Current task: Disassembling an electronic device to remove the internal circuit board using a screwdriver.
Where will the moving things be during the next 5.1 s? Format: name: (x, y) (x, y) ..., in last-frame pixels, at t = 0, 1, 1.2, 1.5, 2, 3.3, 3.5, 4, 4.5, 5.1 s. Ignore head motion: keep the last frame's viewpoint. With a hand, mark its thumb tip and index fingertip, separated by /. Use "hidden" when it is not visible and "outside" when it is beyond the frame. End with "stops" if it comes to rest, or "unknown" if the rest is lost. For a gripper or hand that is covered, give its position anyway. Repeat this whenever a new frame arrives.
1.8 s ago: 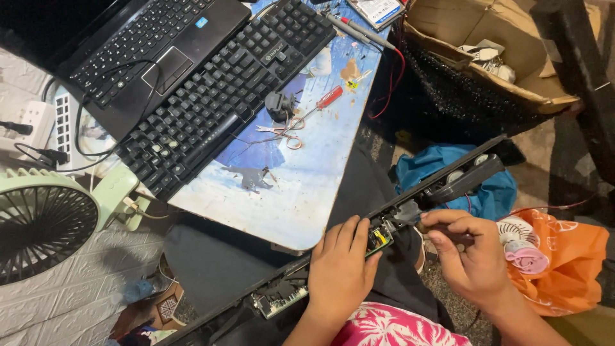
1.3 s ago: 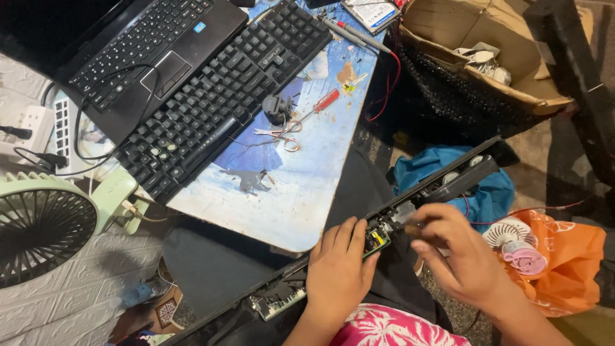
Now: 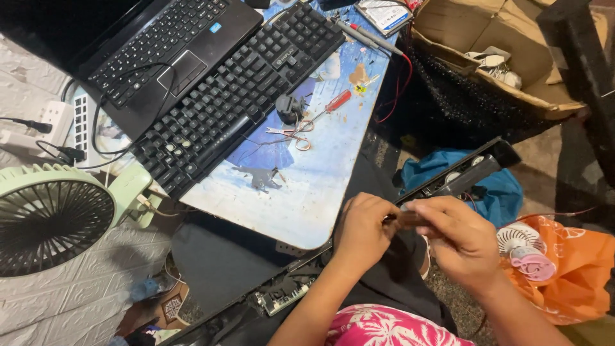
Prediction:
dark red-handled screwdriver: (406, 219) (408, 209) (406, 217) (404, 217) (403, 220) (380, 194) (381, 195) (384, 196) (375, 200) (375, 198)
left hand: (393, 224)/(398, 218) (388, 219)/(401, 218) (394, 224)/(395, 218) (395, 221)/(399, 215) (400, 222)/(395, 219) (397, 208)/(388, 208) (401, 211)/(390, 208) (399, 209)/(393, 209) (391, 203)/(390, 205) (393, 204)/(391, 202)
right hand: (423, 225)/(415, 207) (405, 218)/(406, 186) (406, 229)/(408, 196) (434, 218)/(425, 180) (410, 227)/(403, 212) (387, 228)/(395, 223) (393, 223)/(398, 221) (390, 229)/(392, 222) (391, 228)/(389, 218) (391, 225)/(391, 215)

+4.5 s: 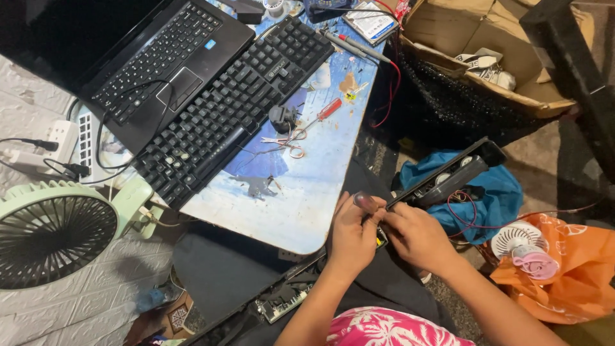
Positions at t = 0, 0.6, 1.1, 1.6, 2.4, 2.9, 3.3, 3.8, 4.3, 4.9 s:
dark red-handled screwdriver: (368, 205) (368, 203) (368, 204) (367, 205) (371, 204) (372, 192) (421, 233) (417, 231) (416, 234) (404, 242)
left hand: (383, 207)/(382, 209) (384, 208)/(383, 206) (384, 209)/(381, 215) (384, 209)/(380, 214) (387, 211)/(381, 215) (385, 212)/(387, 217) (373, 209)/(384, 192) (374, 210)/(383, 192) (374, 210)/(382, 192) (384, 245)/(402, 241)
right hand: (387, 232)/(385, 222) (387, 228)/(387, 219) (386, 231)/(387, 224) (384, 228)/(383, 223) (366, 163)/(364, 158) (363, 196)/(355, 154) (415, 238)/(409, 229) (411, 238)/(415, 216) (410, 242)/(416, 223) (407, 260)/(393, 238)

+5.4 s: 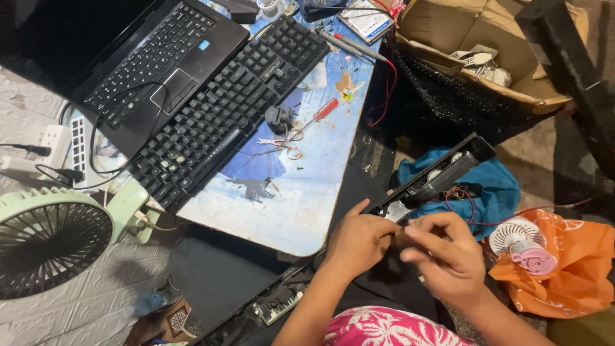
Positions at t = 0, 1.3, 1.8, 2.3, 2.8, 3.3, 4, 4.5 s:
dark red-handled screwdriver: (406, 237) (403, 234) (398, 227) (370, 195) (373, 200) (375, 203) (362, 197) (352, 196)
left hand: (380, 237)/(395, 243) (387, 234)/(397, 238) (401, 233)/(390, 233) (386, 216)/(380, 211) (391, 216)/(382, 216) (392, 218)/(383, 216) (383, 213)/(381, 195) (373, 208)/(372, 189)
right hand: (407, 254)/(410, 228) (398, 260)/(408, 219) (426, 221)/(419, 211) (390, 233)/(386, 222) (391, 233)/(392, 228) (390, 233)/(388, 228) (387, 234)/(393, 231) (420, 208)/(410, 202)

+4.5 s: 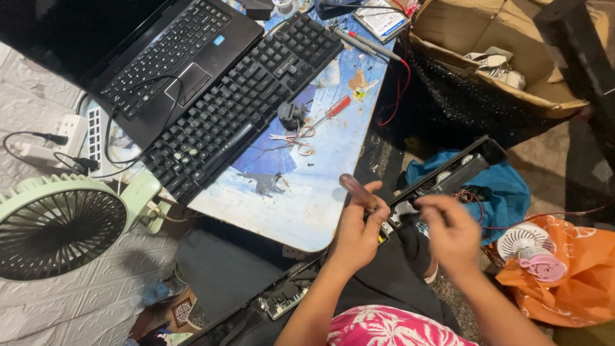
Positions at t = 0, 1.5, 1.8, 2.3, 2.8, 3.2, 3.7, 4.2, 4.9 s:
long black electronic device housing: (322, 266) (316, 279) (331, 264) (328, 263) (326, 265) (326, 266) (329, 273) (338, 268) (341, 255)
dark red-handled screwdriver: (361, 195) (300, 323) (276, 320) (263, 325) (268, 321) (252, 337) outside outside outside
left hand: (382, 208)/(381, 189) (241, 330)/(229, 314) (268, 325)/(246, 293) (269, 315)/(240, 282) (268, 312)/(238, 283) (268, 314)/(237, 283) (265, 309)/(236, 287) (270, 309)/(271, 299) (275, 308)/(274, 296)
right hand: (429, 210)/(420, 204) (314, 340)/(310, 308) (279, 333)/(281, 313) (263, 340)/(268, 326) (266, 335)/(275, 319) outside/(252, 342) outside/(236, 342) outside outside

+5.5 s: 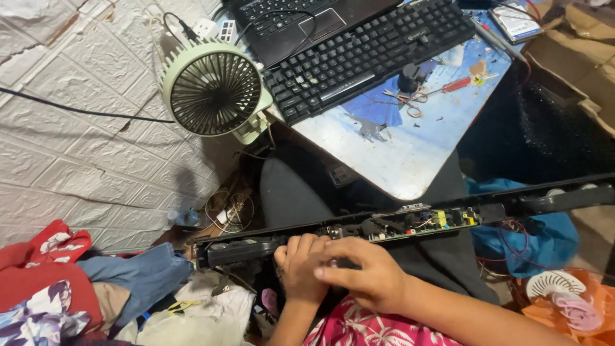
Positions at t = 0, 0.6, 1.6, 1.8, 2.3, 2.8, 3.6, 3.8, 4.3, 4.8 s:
long black electronic device housing: (411, 220) (412, 220) (409, 220) (407, 223) (408, 223) (411, 220) (364, 233) (360, 233) (393, 227) (396, 226)
dark red-handled screwdriver: (332, 263) (332, 259) (331, 265) (323, 252) (319, 254) (332, 259) (379, 235) (378, 237) (425, 234) (435, 232)
right hand: (341, 276)/(318, 273) (351, 283)/(323, 267) (328, 305)/(317, 281) (352, 276)/(329, 261) (342, 275)/(322, 265) (343, 268)/(326, 265) (393, 236)/(396, 205) (389, 240)/(391, 210) (427, 220)/(423, 195) (437, 215)/(433, 194)

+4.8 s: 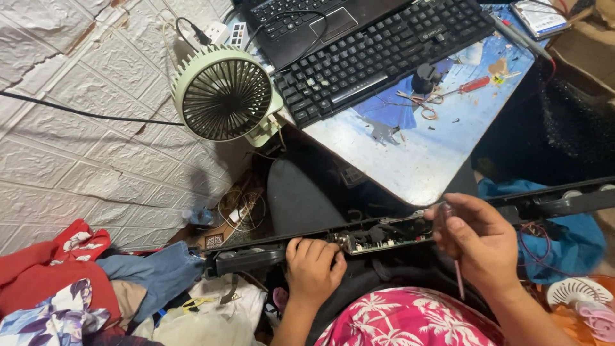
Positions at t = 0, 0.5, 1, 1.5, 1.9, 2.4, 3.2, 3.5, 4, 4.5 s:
long black electronic device housing: (408, 231) (423, 226) (428, 229) (426, 228) (425, 227) (421, 228) (426, 228) (424, 225) stops
dark red-handled screwdriver: (450, 238) (491, 232) (478, 232) (507, 247) hidden hidden (498, 273) (428, 261) (402, 250) (386, 254)
left hand: (339, 251)/(337, 251) (361, 219)/(360, 222) (386, 180)/(389, 175) (354, 261)/(342, 234) (354, 255)/(343, 239) (354, 255)/(342, 238) stops
right hand: (451, 221)/(448, 200) (487, 195)/(474, 182) (454, 250)/(451, 239) (487, 233)/(492, 214) (476, 235)/(473, 217) (476, 239)/(475, 225) (487, 274)/(499, 257) (424, 267)/(426, 253) (406, 260)/(410, 247) (385, 273)/(392, 253)

